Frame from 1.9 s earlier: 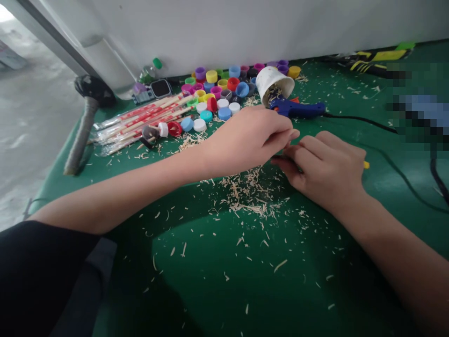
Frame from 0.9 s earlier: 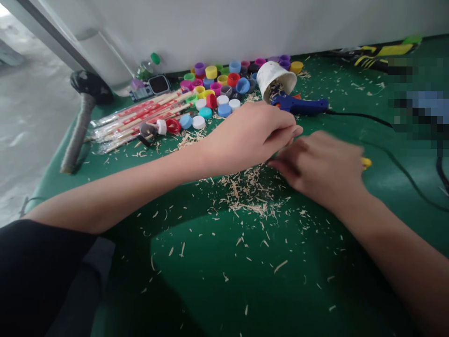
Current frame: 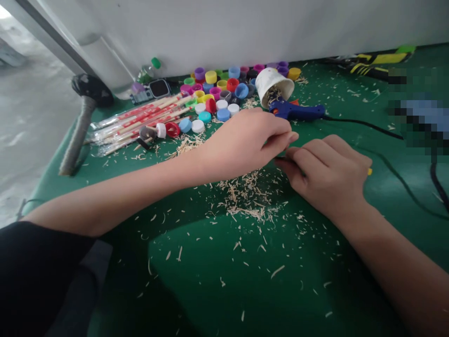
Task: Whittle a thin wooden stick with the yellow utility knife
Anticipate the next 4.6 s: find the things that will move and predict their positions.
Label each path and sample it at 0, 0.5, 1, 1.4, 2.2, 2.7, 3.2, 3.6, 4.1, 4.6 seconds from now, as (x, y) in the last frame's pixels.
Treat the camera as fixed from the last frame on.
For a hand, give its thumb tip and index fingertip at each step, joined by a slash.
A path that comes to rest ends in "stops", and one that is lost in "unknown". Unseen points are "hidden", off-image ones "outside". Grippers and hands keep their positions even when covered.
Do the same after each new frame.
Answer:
yellow utility knife: (369, 171) (371, 167) (371, 164) (296, 161) (297, 158) (368, 165) (368, 166) (371, 167) (368, 167) (354, 165)
left hand: (293, 132)/(273, 155) (288, 127)/(270, 149) (287, 128)/(269, 147) (288, 129)/(263, 147) (292, 131)/(266, 153) (290, 137)/(266, 155) (291, 134)/(266, 153) (291, 133)/(265, 152) (292, 134)/(266, 154) (290, 130)/(261, 152)
right hand: (277, 163)/(289, 164) (283, 159)/(291, 160) (284, 165)/(286, 164) (286, 163)/(287, 163) (281, 156)/(287, 161) (283, 159)/(288, 161) (281, 161)/(289, 161) (278, 163)/(287, 163) (277, 163)/(286, 162) (271, 166)/(279, 164)

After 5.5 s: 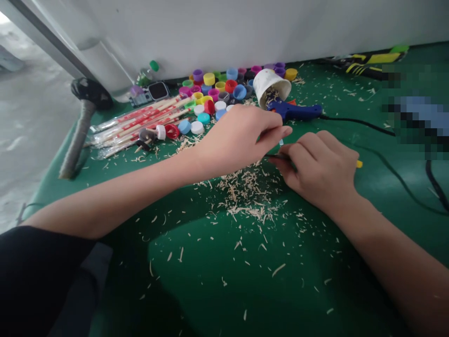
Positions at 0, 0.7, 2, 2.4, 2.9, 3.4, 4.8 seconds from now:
yellow utility knife: (358, 164) (351, 162) (345, 161) (345, 161) stops
left hand: (287, 128)/(261, 151) (284, 129)/(260, 150) (282, 127)/(261, 150) (282, 124)/(263, 148) (283, 124)/(258, 144) (283, 123)/(257, 144) (280, 125)/(255, 142)
right hand: (273, 159)/(285, 162) (268, 164)/(276, 163) (265, 164)/(272, 164) stops

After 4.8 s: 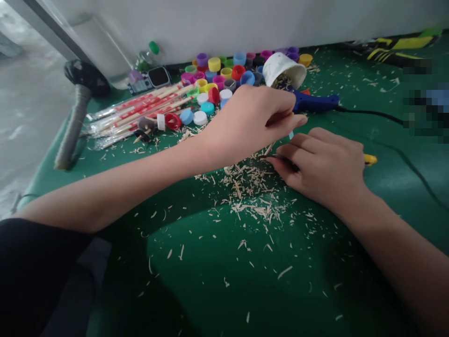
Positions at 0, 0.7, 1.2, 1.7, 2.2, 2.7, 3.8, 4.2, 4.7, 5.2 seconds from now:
left hand: (298, 112)/(266, 132) (296, 111)/(266, 130) (296, 112)/(270, 131) (300, 111)/(270, 133) (300, 109)/(269, 131) (302, 111)/(272, 135) (300, 111)/(280, 132) (298, 109)/(281, 128) (304, 114)/(281, 136) (292, 114)/(280, 129)

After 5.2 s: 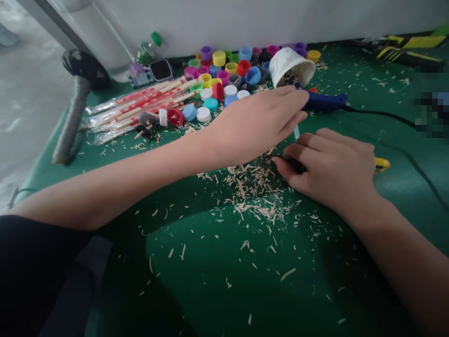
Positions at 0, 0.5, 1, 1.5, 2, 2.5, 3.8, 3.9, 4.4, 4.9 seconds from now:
yellow utility knife: (381, 164) (388, 165) (386, 166) (386, 170) (405, 167) (414, 168) (405, 159) (403, 158) (391, 157) (389, 156)
left hand: (303, 113)/(288, 129) (299, 116)/(288, 123) (302, 117)/(283, 129) (301, 116)/(279, 135) (298, 116)/(290, 129) (294, 112)/(303, 114) (301, 113)/(299, 126) (301, 112)/(299, 125) (304, 114)/(302, 129) (297, 111)/(298, 123)
right hand: (283, 159)/(290, 160) (284, 160)/(287, 159) (283, 161)/(289, 163) (284, 159)/(290, 164) (294, 157)/(301, 163) (296, 157)/(306, 160) (294, 143)/(300, 151) (294, 142)/(299, 151) (282, 150)/(290, 154) (287, 151)/(291, 153)

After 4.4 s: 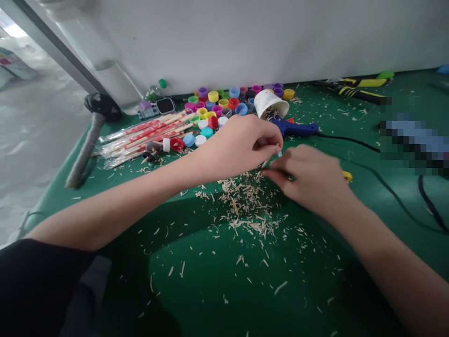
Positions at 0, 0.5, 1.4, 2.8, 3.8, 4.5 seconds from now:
yellow utility knife: (347, 177) (345, 177) (336, 178) (337, 177) (346, 182) (351, 183)
right hand: (266, 172)/(274, 174) (270, 172)/(275, 173) (262, 179)/(266, 176) (262, 178)/(264, 177) (274, 169)/(274, 168) (278, 171)/(274, 170)

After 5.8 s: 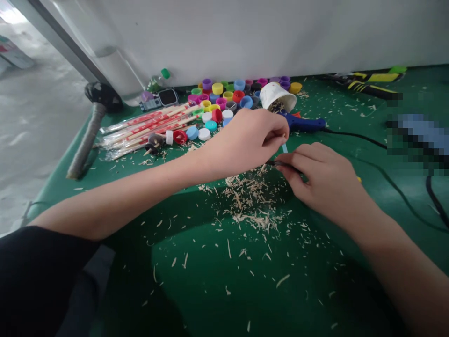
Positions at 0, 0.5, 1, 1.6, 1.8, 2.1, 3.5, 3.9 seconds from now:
yellow utility knife: (359, 180) (353, 180) (361, 181) (360, 181) (353, 183) (300, 163) (292, 160) (358, 184)
thin wooden stick with light blue tab: (276, 154) (278, 155) (281, 157) (281, 156) (284, 160) (281, 152) (280, 150) (279, 155)
left hand: (279, 137)/(282, 149) (278, 139)/(282, 152) (282, 144)/(281, 159) (279, 141)/(282, 154) (281, 143)/(283, 160) (279, 138)/(285, 151) stops
right hand: (284, 167)/(279, 167) (278, 174)/(274, 169) (282, 171)/(277, 172) (284, 168)/(277, 164) (277, 175)/(276, 176) (291, 165)/(286, 161) (297, 163)/(285, 161) (280, 175)/(277, 175)

